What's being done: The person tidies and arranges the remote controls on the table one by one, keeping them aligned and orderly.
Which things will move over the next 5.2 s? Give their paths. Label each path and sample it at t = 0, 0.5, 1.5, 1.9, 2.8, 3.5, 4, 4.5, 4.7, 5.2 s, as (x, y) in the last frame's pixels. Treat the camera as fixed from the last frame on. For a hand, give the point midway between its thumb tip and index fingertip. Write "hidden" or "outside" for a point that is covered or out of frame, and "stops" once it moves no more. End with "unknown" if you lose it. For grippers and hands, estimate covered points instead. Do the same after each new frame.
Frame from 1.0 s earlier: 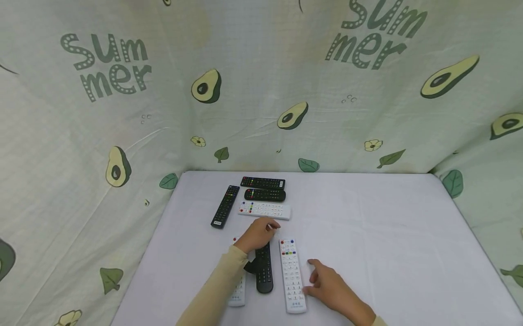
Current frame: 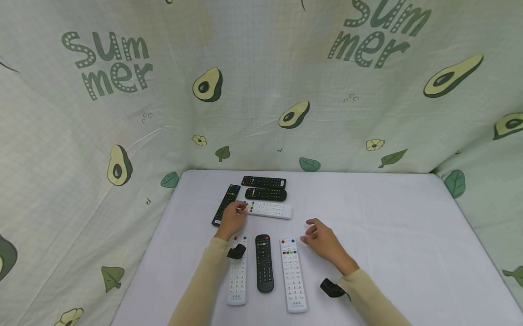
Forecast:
white remote control: (266, 209) (266, 209) (268, 209) (270, 209) (293, 223) (309, 240) (315, 254) (318, 264) (320, 266) (322, 271)
left hand: (247, 211) (245, 205) (246, 206) (245, 204) (267, 208) (286, 216) (302, 221) (313, 229) (316, 231) (320, 235)
right hand: (307, 233) (301, 217) (291, 211) (293, 212) (319, 235) (333, 261) (332, 281) (332, 293) (332, 295) (333, 300)

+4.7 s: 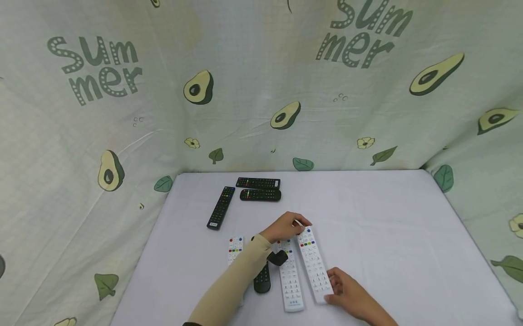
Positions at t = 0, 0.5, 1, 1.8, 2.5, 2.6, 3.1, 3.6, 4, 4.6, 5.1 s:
left hand: (310, 230) (314, 234) (317, 237) (319, 237) (306, 229) (300, 226) (269, 213) (249, 201) (245, 197) stops
right hand: (327, 293) (328, 297) (329, 300) (327, 293) (332, 278) (332, 274) (329, 251) (310, 222) (297, 205) (285, 197) (282, 198)

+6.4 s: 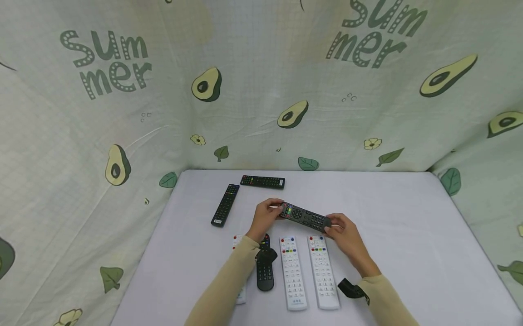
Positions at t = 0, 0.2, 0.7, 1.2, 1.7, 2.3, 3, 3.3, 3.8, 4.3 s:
black rounded remote control: (306, 217) (312, 222) (329, 235) (340, 247) (345, 258) (349, 267) (350, 271) (350, 272) stops
left hand: (285, 206) (292, 210) (311, 217) (325, 224) (338, 230) (346, 238) (351, 243) (352, 245) stops
right hand: (329, 225) (336, 232) (350, 249) (359, 266) (361, 278) (361, 286) (362, 294) stops

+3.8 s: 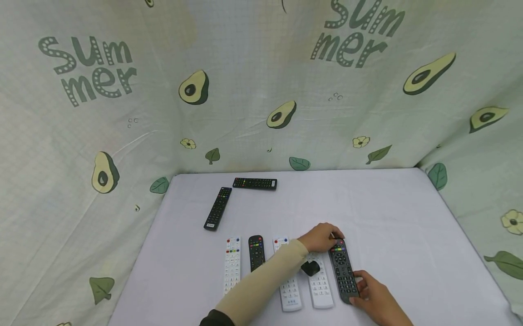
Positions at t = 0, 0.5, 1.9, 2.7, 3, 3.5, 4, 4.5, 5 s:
left hand: (345, 244) (344, 246) (296, 216) (256, 202) (245, 195) (238, 188) (239, 185) stops
right hand: (356, 293) (355, 293) (344, 246) (318, 220) (310, 209) (294, 193) (285, 187) (282, 184) (278, 183)

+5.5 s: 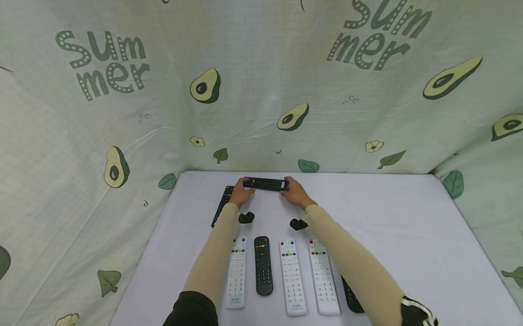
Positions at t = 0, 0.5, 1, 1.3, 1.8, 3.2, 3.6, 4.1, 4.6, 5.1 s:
black rectangular remote with white sticker: (266, 184) (271, 188) (277, 193) (287, 199) (304, 212) (363, 251) (374, 257) (378, 264) (380, 266) (383, 271)
left hand: (251, 185) (252, 187) (256, 187) (263, 190) (278, 200) (342, 221) (357, 224) (366, 230) (370, 234) (372, 237)
right hand: (285, 185) (293, 189) (303, 196) (313, 202) (332, 217) (385, 273) (388, 284) (390, 291) (393, 297) (395, 302)

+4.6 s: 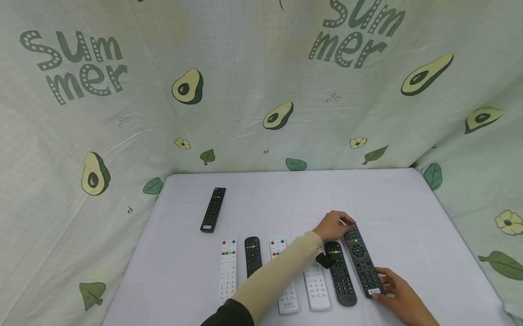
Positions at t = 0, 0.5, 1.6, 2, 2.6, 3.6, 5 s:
black rectangular remote with white sticker: (363, 261) (366, 265) (364, 283) stops
left hand: (356, 229) (358, 232) (349, 226) (325, 211) (280, 200) (233, 204) (203, 222)
right hand: (379, 289) (381, 293) (389, 286) (380, 265) (350, 239) (303, 215) (246, 191)

